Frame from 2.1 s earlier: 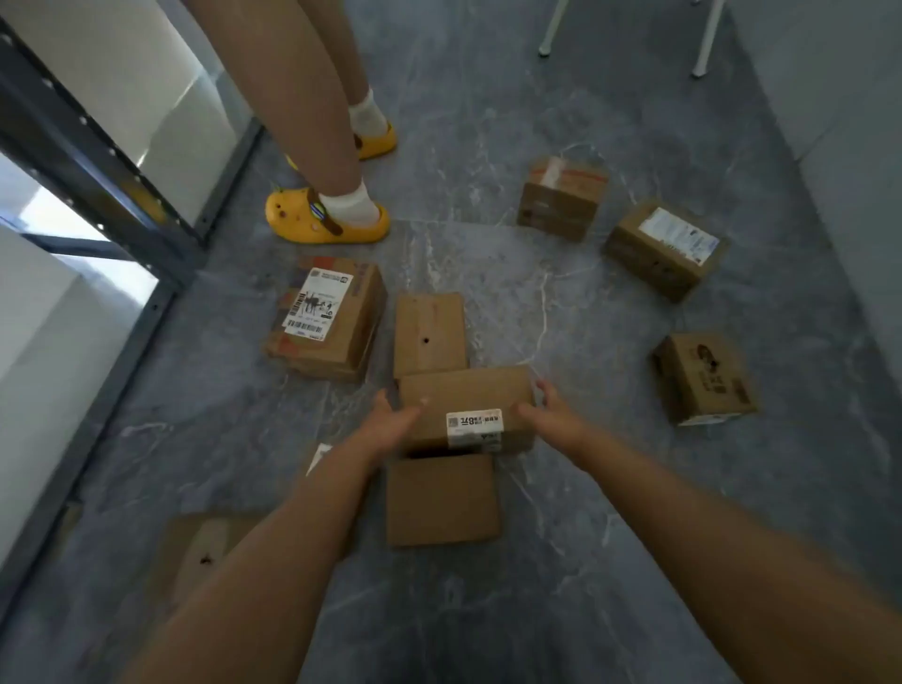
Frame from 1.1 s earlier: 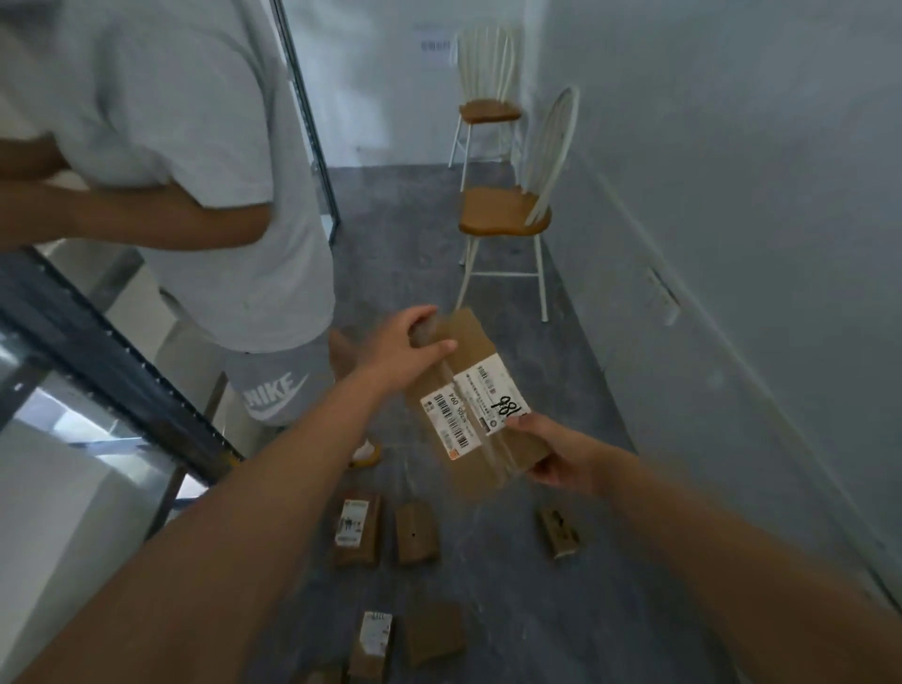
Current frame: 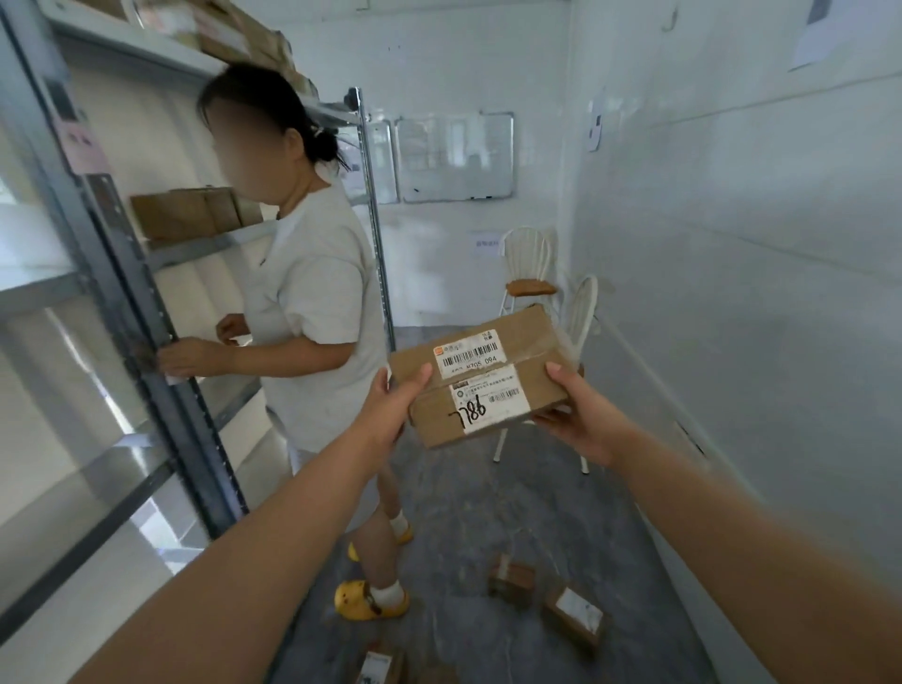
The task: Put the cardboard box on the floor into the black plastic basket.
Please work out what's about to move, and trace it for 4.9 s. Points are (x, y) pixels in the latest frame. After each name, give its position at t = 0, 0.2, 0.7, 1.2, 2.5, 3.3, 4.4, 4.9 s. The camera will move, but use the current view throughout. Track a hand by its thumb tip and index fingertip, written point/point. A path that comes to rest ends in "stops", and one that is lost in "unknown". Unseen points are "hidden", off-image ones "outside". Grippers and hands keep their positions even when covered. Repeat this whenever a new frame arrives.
cardboard box marked 7786: (482, 375) (454, 375) (258, 420) outside hidden hidden hidden hidden
left hand: (432, 369)/(419, 363) (409, 365)/(400, 359) (108, 426)/(132, 410) unknown
right hand: (541, 369)/(534, 371) (514, 376)/(505, 372) (316, 380)/(293, 394) outside unknown

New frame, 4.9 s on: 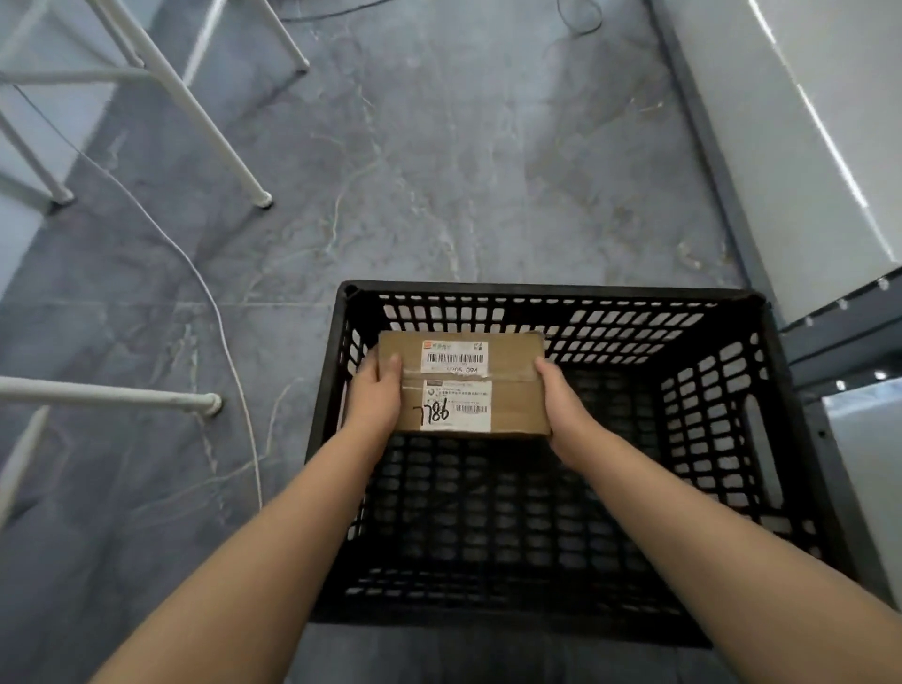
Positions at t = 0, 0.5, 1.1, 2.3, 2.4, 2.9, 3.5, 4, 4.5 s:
left hand: (391, 351)/(392, 342) (395, 357)/(386, 344) (398, 384)/(391, 351) unknown

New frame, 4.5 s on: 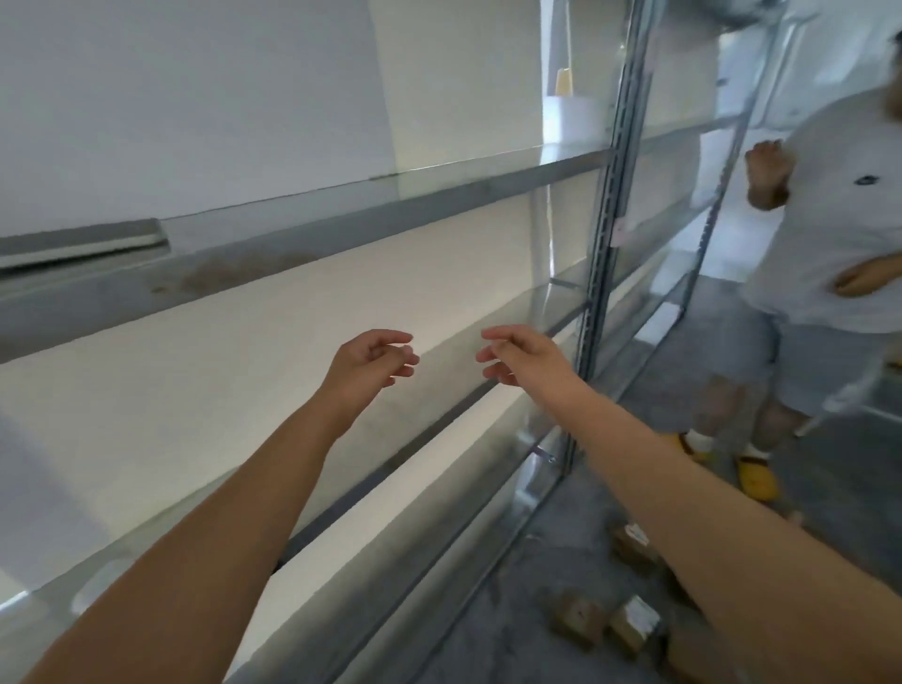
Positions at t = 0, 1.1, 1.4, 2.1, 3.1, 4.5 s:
cardboard box with red and purple print: (637, 544) (637, 544) (637, 544) (637, 544) (650, 517) (814, 195)
left hand: (407, 349)/(415, 340) (739, 327)/(744, 326) (698, 317)/(701, 315) (664, 408)/(665, 407) (633, 512)/(635, 507) (773, 202)/(757, 214)
right hand: (494, 341)/(479, 336) (844, 344)/(827, 343) (790, 338)/(779, 335) (712, 433)/(712, 430) (663, 525)/(666, 520) (806, 213)/(841, 215)

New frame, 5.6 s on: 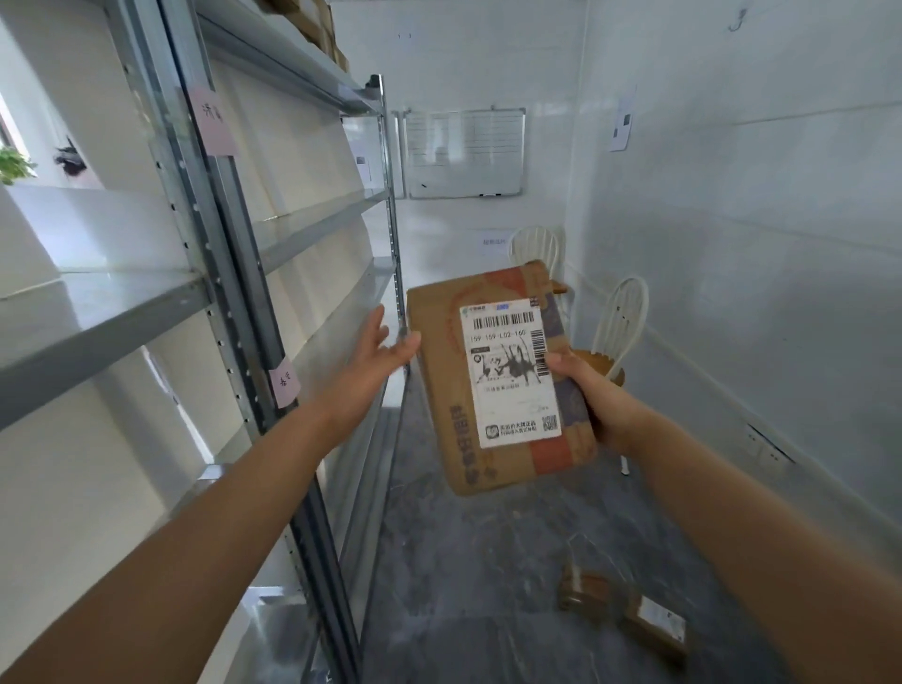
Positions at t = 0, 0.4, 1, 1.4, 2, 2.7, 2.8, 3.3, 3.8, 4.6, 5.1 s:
cardboard box with red and purple print: (500, 377) (391, 380) hidden hidden hidden hidden hidden hidden hidden hidden hidden
left hand: (418, 333)/(388, 304) (319, 375)/(284, 340) unknown
right hand: (538, 359)/(514, 355) (435, 347)/(391, 348) unknown

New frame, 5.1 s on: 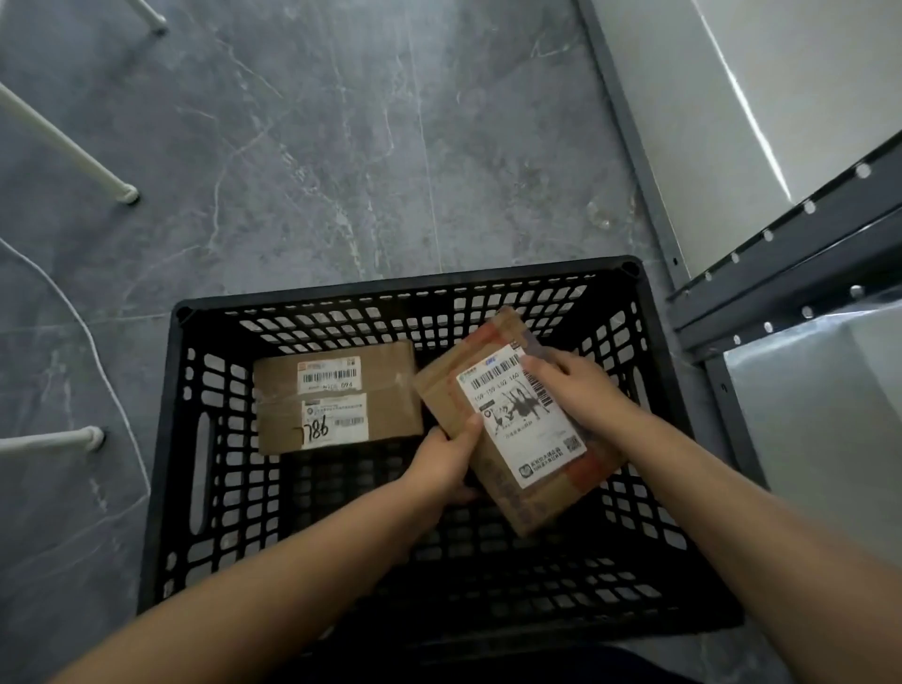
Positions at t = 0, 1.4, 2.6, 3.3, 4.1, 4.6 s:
cardboard box marked 7786: (338, 396) (338, 396) (338, 396) (337, 392) (242, 331) (242, 331)
cardboard box with red and purple print: (519, 420) (519, 423) (507, 379) (508, 373) (512, 355) (512, 355)
left hand: (480, 410)/(475, 417) (491, 430)/(494, 424) (478, 411)/(502, 443) (387, 416)/(394, 411) (385, 357)/(392, 351) unknown
right hand: (519, 353)/(515, 360) (485, 339)/(512, 365) (455, 352)/(451, 314) (514, 435)/(456, 361) (479, 357)/(485, 291) unknown

